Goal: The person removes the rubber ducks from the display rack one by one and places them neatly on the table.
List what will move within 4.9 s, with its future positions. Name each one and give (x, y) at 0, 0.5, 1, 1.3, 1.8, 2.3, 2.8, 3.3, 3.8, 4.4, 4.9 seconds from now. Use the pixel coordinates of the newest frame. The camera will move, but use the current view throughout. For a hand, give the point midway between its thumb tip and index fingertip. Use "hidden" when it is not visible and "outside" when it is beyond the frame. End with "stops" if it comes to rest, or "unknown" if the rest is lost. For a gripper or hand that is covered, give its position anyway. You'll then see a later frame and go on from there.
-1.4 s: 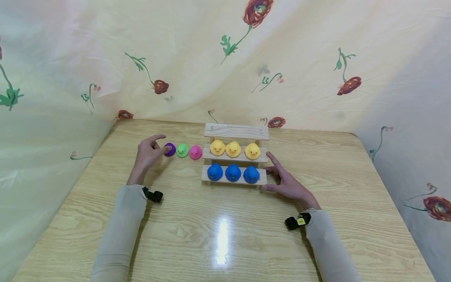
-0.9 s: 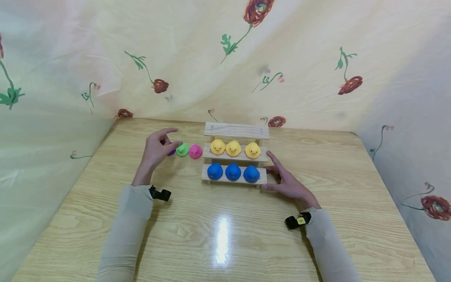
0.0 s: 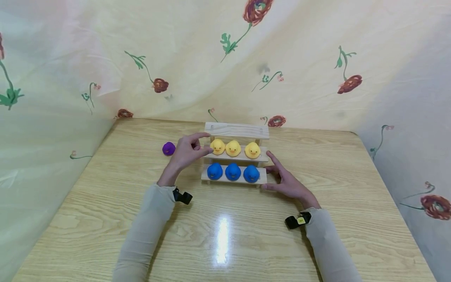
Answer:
yellow rubber duck: (218, 146) (218, 146) (218, 147) (218, 147) (218, 147) (218, 146) (216, 145) (212, 144) (203, 145) (195, 150) (191, 156)
left hand: (219, 142) (225, 144) (227, 147) (227, 147) (227, 147) (227, 145) (225, 143) (222, 144) (211, 145) (204, 149) (200, 155)

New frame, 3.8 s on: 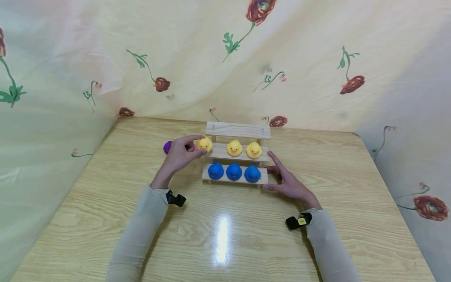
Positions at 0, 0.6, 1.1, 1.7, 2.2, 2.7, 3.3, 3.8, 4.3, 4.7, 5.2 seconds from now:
yellow rubber duck: (204, 145) (196, 150) (193, 157) (193, 163) (193, 165) stops
left hand: (213, 144) (205, 149) (201, 155) (201, 161) (201, 164) (201, 166) (201, 165) (201, 164) (202, 161) (205, 156) (218, 150)

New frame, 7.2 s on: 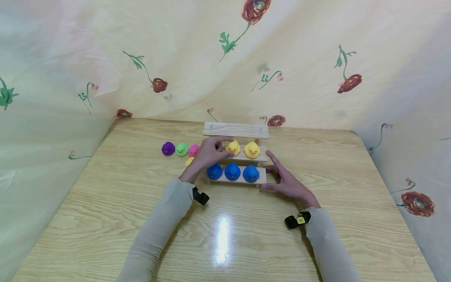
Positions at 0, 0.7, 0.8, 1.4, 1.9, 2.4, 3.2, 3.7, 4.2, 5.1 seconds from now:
yellow rubber duck: (233, 148) (232, 149) (232, 149) (231, 149) (228, 148) (219, 149) (201, 149) (192, 150) (181, 153) (180, 161)
left hand: (242, 147) (241, 149) (241, 149) (240, 147) (236, 147) (227, 147) (208, 149) (198, 149) (189, 152) (186, 159)

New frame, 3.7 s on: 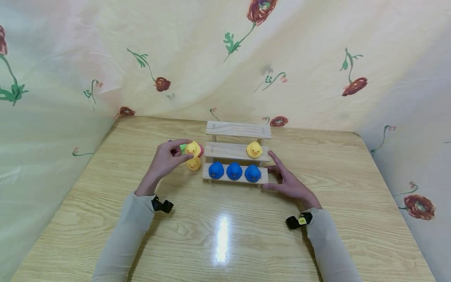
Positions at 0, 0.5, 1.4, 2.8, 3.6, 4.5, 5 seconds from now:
yellow rubber duck: (193, 150) (183, 152) (181, 161) (181, 163) stops
left hand: (200, 149) (190, 152) (188, 159) (187, 162) (187, 160) (194, 157) (213, 155)

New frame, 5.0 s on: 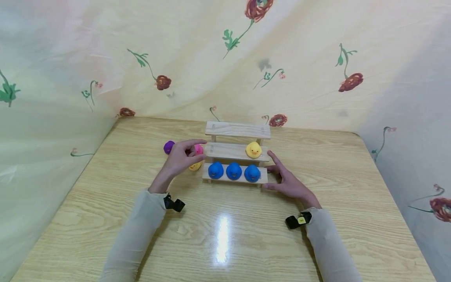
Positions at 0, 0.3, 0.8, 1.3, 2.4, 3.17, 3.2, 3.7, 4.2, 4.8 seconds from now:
yellow rubber duck: (253, 150) (253, 150) (253, 150) (253, 150) (254, 149) (254, 148) (254, 148) (253, 148) (249, 146) (235, 143)
left hand: (213, 150) (224, 148) (242, 147) (255, 146) (264, 148) (264, 148) (264, 148) (263, 148) (259, 145) (244, 142)

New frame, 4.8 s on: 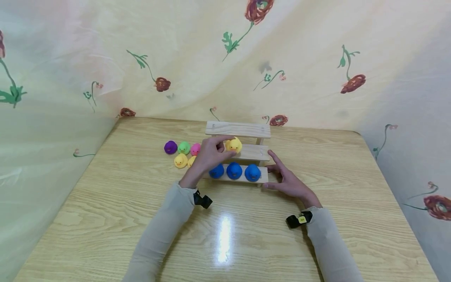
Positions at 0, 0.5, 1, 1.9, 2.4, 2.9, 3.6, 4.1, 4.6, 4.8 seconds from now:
yellow rubber duck: (235, 145) (224, 144) (212, 144) (183, 149) (170, 151) (166, 156) (165, 160) stops
left hand: (244, 145) (233, 143) (220, 143) (191, 149) (178, 151) (172, 155) (171, 159) stops

